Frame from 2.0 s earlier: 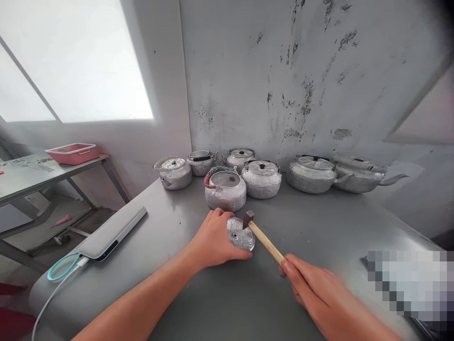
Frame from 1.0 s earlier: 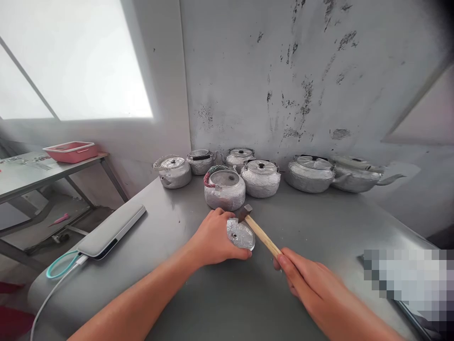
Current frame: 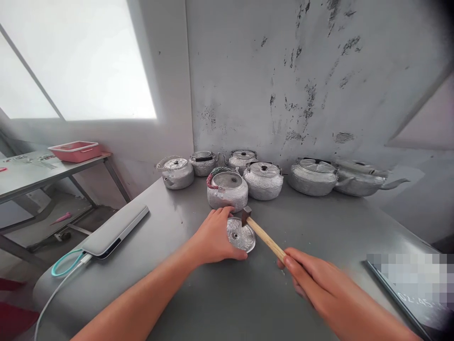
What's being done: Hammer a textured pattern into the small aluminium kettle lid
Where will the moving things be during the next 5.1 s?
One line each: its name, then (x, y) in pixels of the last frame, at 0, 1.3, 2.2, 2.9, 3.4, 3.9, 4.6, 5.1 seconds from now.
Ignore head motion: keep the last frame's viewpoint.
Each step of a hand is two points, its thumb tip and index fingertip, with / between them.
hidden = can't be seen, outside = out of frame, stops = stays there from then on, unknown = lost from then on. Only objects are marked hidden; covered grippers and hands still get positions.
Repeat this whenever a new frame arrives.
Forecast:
right hand: (284, 255)/(297, 285) (284, 259)/(298, 291) (288, 259)/(292, 288) (294, 263)/(292, 289) (294, 264)/(297, 292) (294, 262)/(292, 287) stops

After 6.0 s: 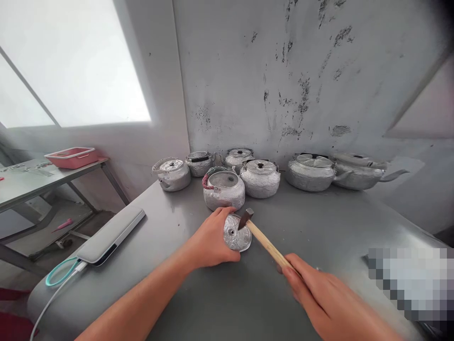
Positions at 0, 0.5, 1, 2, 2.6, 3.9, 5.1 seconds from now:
left hand: (237, 254)/(238, 210) (247, 254)/(231, 212) (246, 252)/(232, 218) (246, 254)/(232, 223) (247, 253)/(231, 226) (248, 251)/(231, 230) (249, 254)/(228, 223)

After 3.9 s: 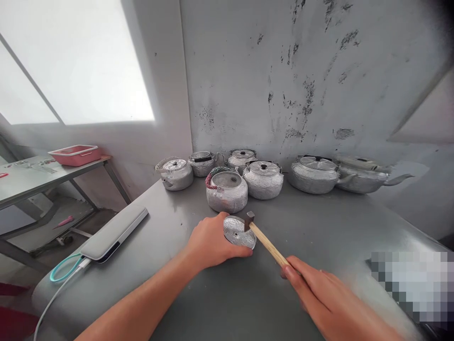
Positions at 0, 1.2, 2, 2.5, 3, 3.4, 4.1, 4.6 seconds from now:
left hand: (252, 251)/(234, 229) (253, 254)/(231, 222) (256, 255)/(238, 222) stops

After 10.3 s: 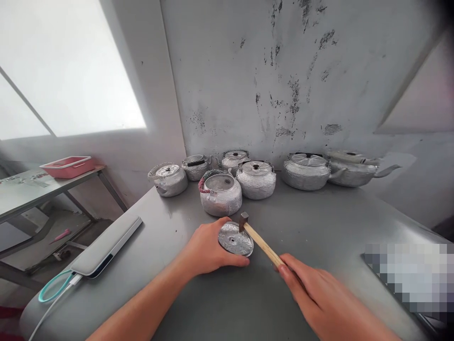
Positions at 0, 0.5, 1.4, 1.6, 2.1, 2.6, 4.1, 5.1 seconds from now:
small round aluminium kettle lid: (236, 240) (235, 240) (235, 240) (235, 239) (233, 237) (234, 238) (259, 228) (262, 248)
small hammer with wooden handle: (271, 254) (270, 253) (270, 251) (270, 251) (278, 243) (275, 248) (313, 248) (302, 265)
left hand: (249, 263)/(233, 221) (247, 262)/(233, 222) (249, 262)/(233, 222) (248, 261)/(232, 221) (237, 261)/(228, 213) (244, 266)/(230, 215) (273, 269)/(260, 198) (266, 239)/(268, 236)
right hand: (284, 264)/(291, 294) (281, 265)/(290, 294) (285, 264)/(293, 293) (286, 265)/(292, 293) (290, 262)/(298, 287) (287, 266)/(292, 288) (274, 231)/(287, 228) (267, 245)/(275, 246)

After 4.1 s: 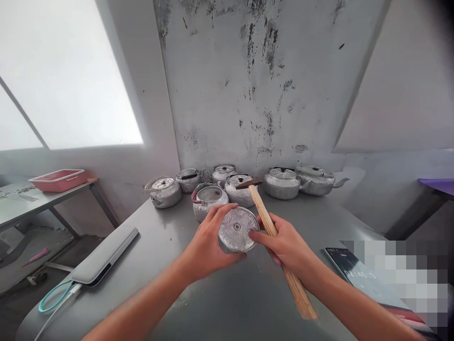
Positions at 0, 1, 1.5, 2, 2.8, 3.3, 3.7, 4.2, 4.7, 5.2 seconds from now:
small round aluminium kettle lid: (238, 229) (242, 246) (245, 247) (243, 248) (229, 230) (224, 237) (219, 235) (223, 238) (227, 239) (236, 251)
small hammer with wooden handle: (275, 242) (272, 258) (273, 259) (272, 256) (277, 248) stops
left hand: (247, 259)/(238, 205) (244, 238)/(247, 236) (256, 271)/(241, 221) (247, 271)/(246, 226) (219, 214)/(238, 210) (215, 209)/(241, 219) (211, 209)/(236, 224) (217, 213)/(241, 222) (220, 213)/(245, 227) (236, 242)/(238, 233)
right hand: (249, 230)/(259, 228) (246, 244)/(254, 245) (248, 245)/(253, 245) (251, 241)/(252, 240) (258, 225)/(257, 239) (256, 226)/(257, 242) (254, 227)/(257, 244) (255, 227)/(259, 244) (259, 226)/(262, 244) (264, 223)/(258, 229)

